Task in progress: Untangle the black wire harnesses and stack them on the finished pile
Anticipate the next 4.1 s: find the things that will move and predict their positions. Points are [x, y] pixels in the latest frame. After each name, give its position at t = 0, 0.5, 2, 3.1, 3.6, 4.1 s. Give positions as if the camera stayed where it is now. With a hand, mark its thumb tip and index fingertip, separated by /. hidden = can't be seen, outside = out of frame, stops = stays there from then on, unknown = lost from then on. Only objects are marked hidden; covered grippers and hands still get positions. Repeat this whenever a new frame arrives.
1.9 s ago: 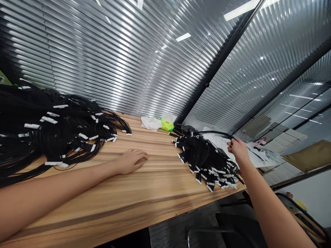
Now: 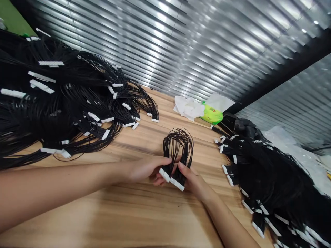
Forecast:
black wire harness with white connectors: [177, 153] [159, 147] [165, 142] [167, 140] [170, 136] [174, 136]
left hand: [175, 161]/[167, 181] [163, 160]/[184, 167] [173, 154]/[170, 169] unknown
right hand: [178, 162]/[163, 169] [173, 160]/[151, 171] [181, 155]/[164, 165] [177, 159]/[164, 172] [176, 160]/[162, 172] [179, 162]/[165, 177]

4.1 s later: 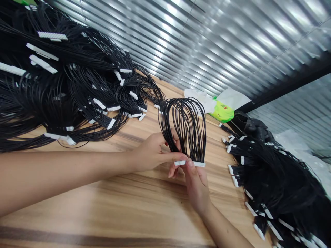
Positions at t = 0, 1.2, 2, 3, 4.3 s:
black wire harness with white connectors: [185, 131] [156, 141] [157, 142] [192, 135] [201, 133]
left hand: [188, 156]/[181, 153] [189, 158]/[177, 181] [196, 170]/[186, 187] [185, 139]/[181, 153] [180, 149]/[169, 151]
right hand: [189, 159]/[172, 173] [180, 160]/[174, 177] [181, 160]/[177, 176] [201, 155]/[194, 172] [209, 153]/[196, 164]

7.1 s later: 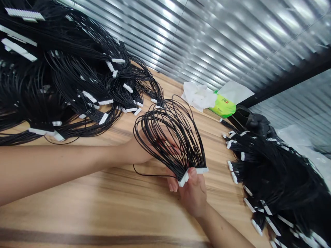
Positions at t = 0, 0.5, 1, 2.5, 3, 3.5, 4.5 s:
black wire harness with white connectors: [172, 139] [173, 140] [198, 128] [188, 131] [210, 129] [186, 141] [185, 136]
left hand: [176, 147]/[175, 151] [177, 156]/[180, 158] [178, 150]/[184, 149] [178, 150]/[172, 147] [170, 129]/[165, 135] unknown

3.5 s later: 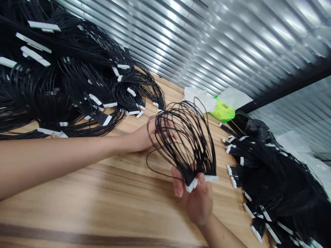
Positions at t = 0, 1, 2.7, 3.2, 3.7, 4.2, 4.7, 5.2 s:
black wire harness with white connectors: [186, 143] [185, 139] hidden hidden [170, 144] [202, 133] [196, 134] [191, 134]
right hand: [203, 170]/[187, 178] [205, 164]/[191, 186] unknown

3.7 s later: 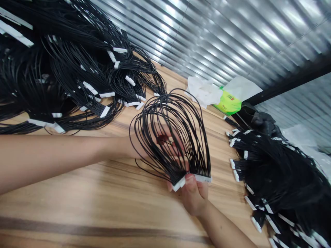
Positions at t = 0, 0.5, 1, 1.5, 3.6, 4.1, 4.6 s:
black wire harness with white connectors: [172, 138] [208, 125] [201, 126] [195, 127] [180, 133] [168, 138] [169, 137]
left hand: [181, 150]/[179, 149] [178, 143]/[184, 145] [178, 147]/[186, 147] [180, 149]/[181, 148] [179, 132]/[181, 134] [179, 134]/[173, 134] [185, 142]/[179, 142]
right hand: [188, 173]/[174, 178] [211, 152]/[198, 152] [204, 152]/[191, 152] [200, 152]/[185, 158] [200, 159]/[190, 176] [189, 164]/[177, 171] [186, 169]/[171, 176]

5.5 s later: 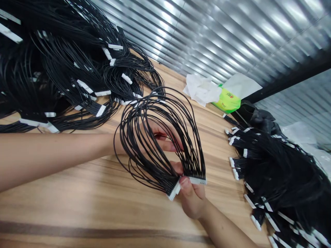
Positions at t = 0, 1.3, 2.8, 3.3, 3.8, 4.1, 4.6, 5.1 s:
black wire harness with white connectors: [161, 141] [195, 126] [186, 142] [184, 134] [183, 133] [184, 133] [183, 134] [181, 140]
right hand: [180, 177]/[165, 185] [202, 152]/[193, 149] [198, 178]/[185, 184] [197, 166]/[184, 172] [197, 163]/[187, 182] [198, 162]/[188, 180] [197, 162]/[186, 182] [191, 177]/[180, 179]

